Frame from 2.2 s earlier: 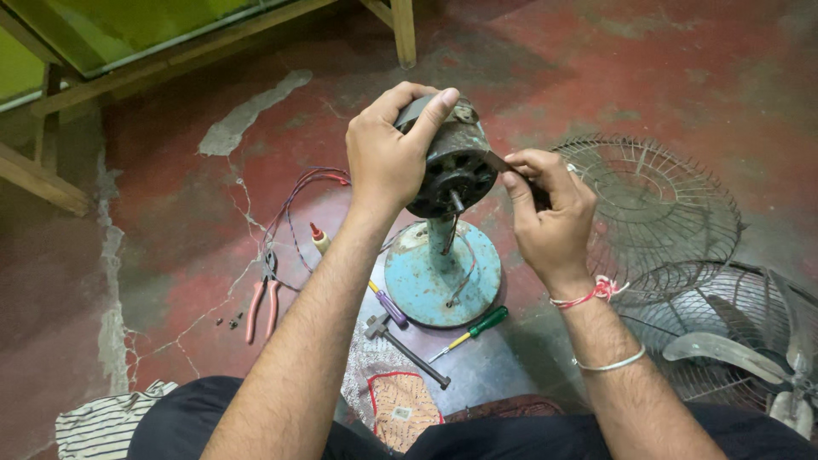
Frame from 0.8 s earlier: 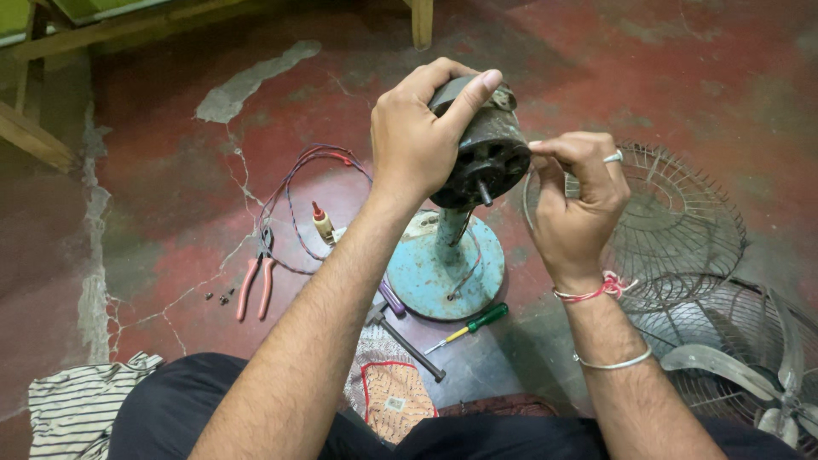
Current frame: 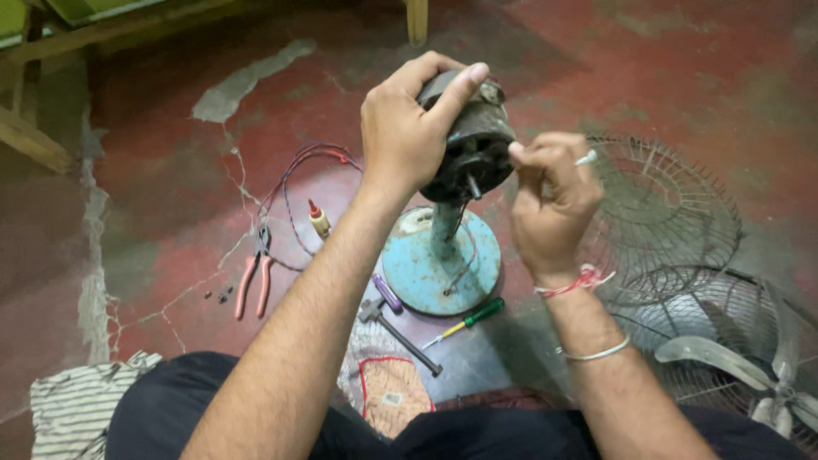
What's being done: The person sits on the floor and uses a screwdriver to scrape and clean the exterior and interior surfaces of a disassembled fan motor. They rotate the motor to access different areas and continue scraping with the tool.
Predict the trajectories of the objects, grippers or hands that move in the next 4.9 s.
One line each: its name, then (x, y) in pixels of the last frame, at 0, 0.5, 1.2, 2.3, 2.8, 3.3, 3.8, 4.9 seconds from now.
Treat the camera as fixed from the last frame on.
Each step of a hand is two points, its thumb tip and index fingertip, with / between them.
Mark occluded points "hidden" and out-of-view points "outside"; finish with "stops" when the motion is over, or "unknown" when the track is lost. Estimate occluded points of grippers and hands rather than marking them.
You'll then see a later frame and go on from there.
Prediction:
fan motor on blue stand: (465, 135) (464, 145) (465, 144) (460, 139) (462, 138) (460, 141) (459, 141) (453, 123)
flat metal scraper blade: (527, 164) (522, 181) (526, 174) (514, 181) (519, 172) (525, 175) (521, 161) (510, 128)
left hand: (477, 78)/(462, 84) (477, 76)/(464, 79) (474, 78)/(458, 83) (484, 73)/(466, 84) (482, 75)/(464, 84) (478, 75)/(462, 84) (477, 75)/(461, 84) (473, 50)/(452, 72)
right hand: (514, 157)/(519, 166) (515, 161)/(519, 167) (514, 159)/(518, 165) (511, 167)/(514, 169) (509, 171)/(509, 170) (519, 167)/(519, 167) (529, 160)/(522, 148) (508, 126)/(507, 114)

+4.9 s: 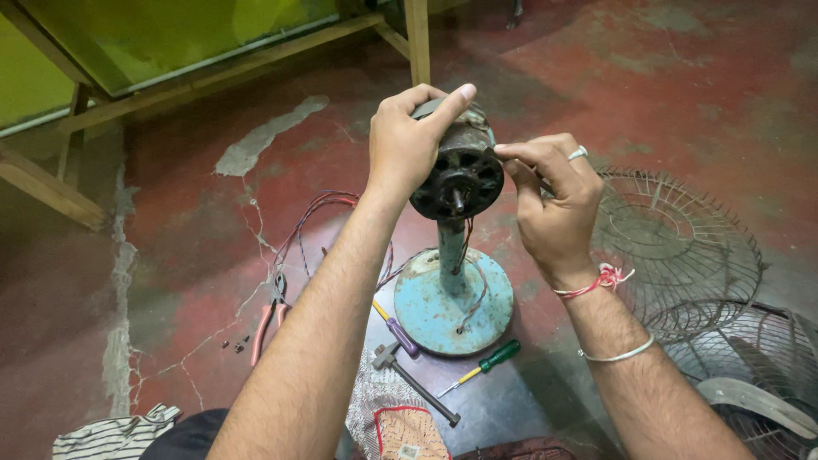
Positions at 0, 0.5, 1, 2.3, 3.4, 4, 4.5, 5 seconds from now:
flat metal scraper blade: (510, 161) (512, 153) (514, 154) (512, 170) (526, 200) (548, 203) (509, 194) (500, 200)
left hand: (470, 92)/(453, 112) (473, 88)/(458, 110) (475, 84)/(458, 106) (475, 90)/(459, 111) (484, 103)/(466, 116) (459, 172)/(411, 114) (438, 210)/(400, 143) (436, 208)/(399, 144)
right hand: (508, 160)/(506, 148) (510, 154)/(504, 149) (519, 142)/(514, 138) (516, 165)/(506, 160) (525, 198)/(528, 196) (542, 201)/(540, 189) (515, 199)/(511, 185) (504, 212)/(503, 204)

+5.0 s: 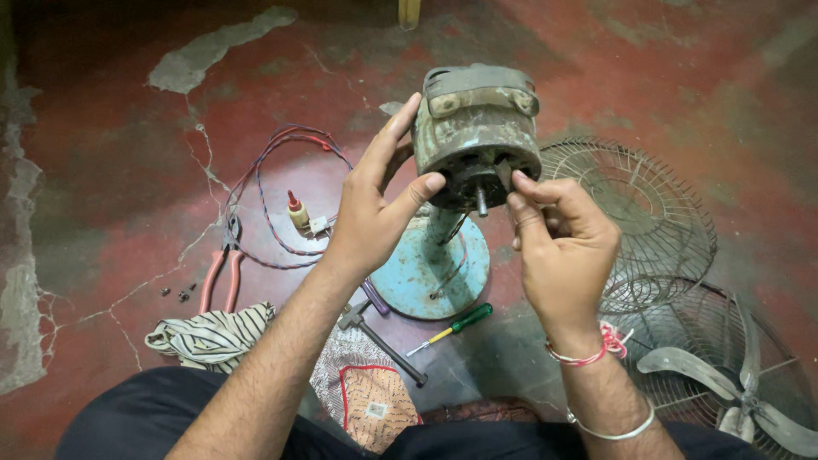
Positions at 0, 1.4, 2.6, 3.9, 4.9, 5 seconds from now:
fan motor on blue stand: (477, 137) (475, 139) (473, 141) (453, 138) stops
flat metal scraper blade: (514, 183) (517, 184) (523, 185) (478, 176) (476, 183) (486, 178)
left hand: (444, 183)/(411, 100) (441, 186)/(408, 104) (442, 196)/(405, 103) (453, 207)/(409, 93) (450, 196)/(413, 87) (452, 195)/(411, 86)
right hand: (516, 197)/(517, 188) (522, 189)/(527, 174) (523, 194)/(523, 177) (485, 197)/(476, 169) stops

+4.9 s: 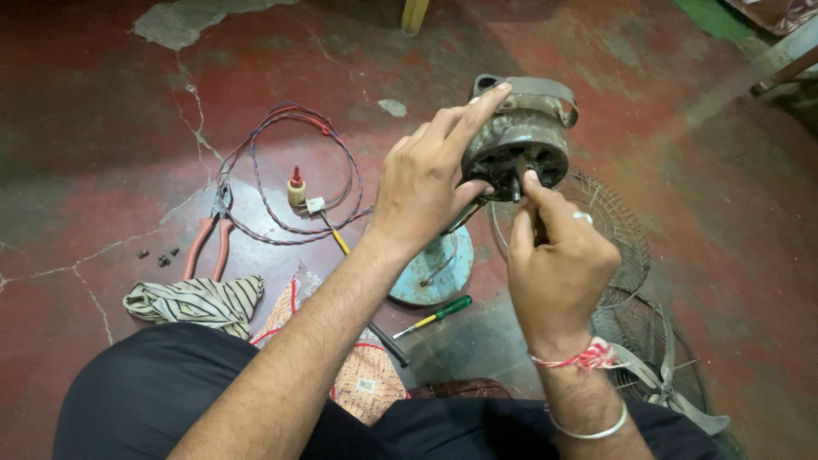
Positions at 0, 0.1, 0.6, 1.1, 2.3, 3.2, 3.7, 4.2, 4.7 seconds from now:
flat metal scraper blade: (527, 183) (536, 180) (534, 184) (525, 178) (519, 174) (510, 167) (519, 167) stops
left hand: (484, 193)/(500, 86) (487, 192)/(498, 85) (482, 189)/(494, 84) (475, 191)/(493, 86) (470, 193)/(486, 101) stops
right hand: (529, 197)/(528, 176) (532, 198)/(532, 173) (535, 200)/(535, 172) (528, 196)/(528, 168) (542, 178)/(522, 170) (556, 172)/(518, 165) (569, 172)/(528, 163) stops

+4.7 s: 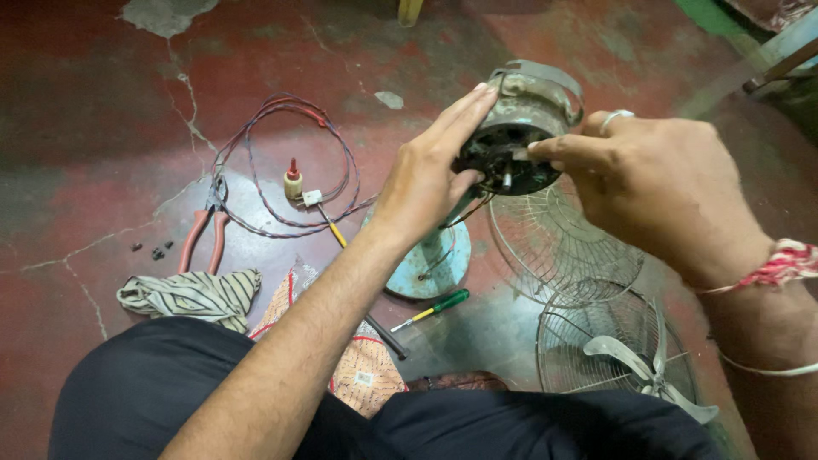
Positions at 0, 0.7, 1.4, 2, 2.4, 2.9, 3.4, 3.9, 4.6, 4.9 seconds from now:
left hand: (472, 179)/(494, 87) (476, 179)/(495, 88) (478, 180)/(497, 90) (479, 179)/(500, 87) (477, 178)/(497, 88) (476, 180)/(497, 88) (476, 181)/(497, 90) (474, 181)/(491, 90) (485, 183)/(479, 80) (490, 187)/(479, 79)
right hand: (572, 156)/(530, 150) (572, 157)/(528, 150) (571, 155)/(527, 148) (574, 153)/(529, 149) (573, 161)/(533, 152) (567, 158)/(525, 152) (574, 162)/(530, 157) (558, 166)/(524, 157) (551, 181)/(533, 161) (548, 179)/(528, 163)

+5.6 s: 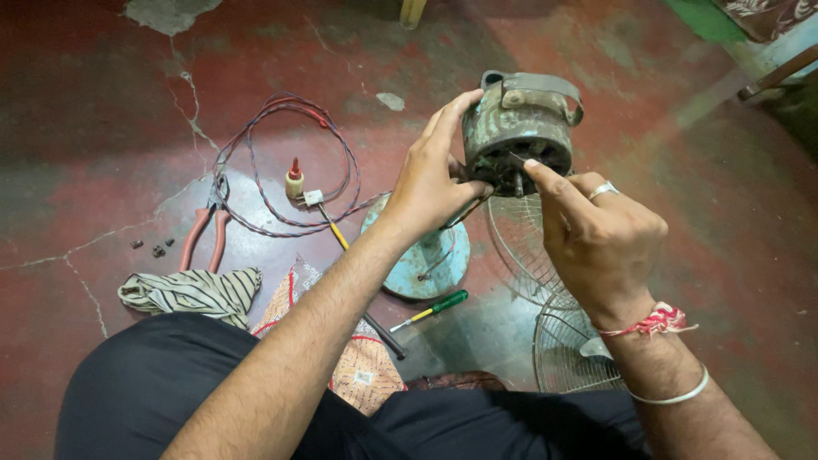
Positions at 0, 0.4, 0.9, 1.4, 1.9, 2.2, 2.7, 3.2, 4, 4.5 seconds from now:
flat metal scraper blade: (523, 161) (527, 156) (545, 143) (539, 142) (538, 141) (575, 122) (559, 145) (558, 147) (556, 155) (542, 167)
left hand: (487, 189)/(477, 86) (475, 187)/(481, 85) (476, 161)/(477, 87) (475, 160)/(479, 89) (473, 160)/(475, 91) (485, 168)/(481, 95) (507, 180)/(477, 97) stops
right hand: (548, 180)/(530, 158) (549, 179)/(530, 162) (563, 169)/(551, 143) (565, 165)/(550, 143) (557, 164)/(536, 144) (578, 143)/(567, 123) (563, 165)/(562, 141) (559, 169)/(555, 144) (565, 175)/(566, 148) (559, 176)/(558, 152)

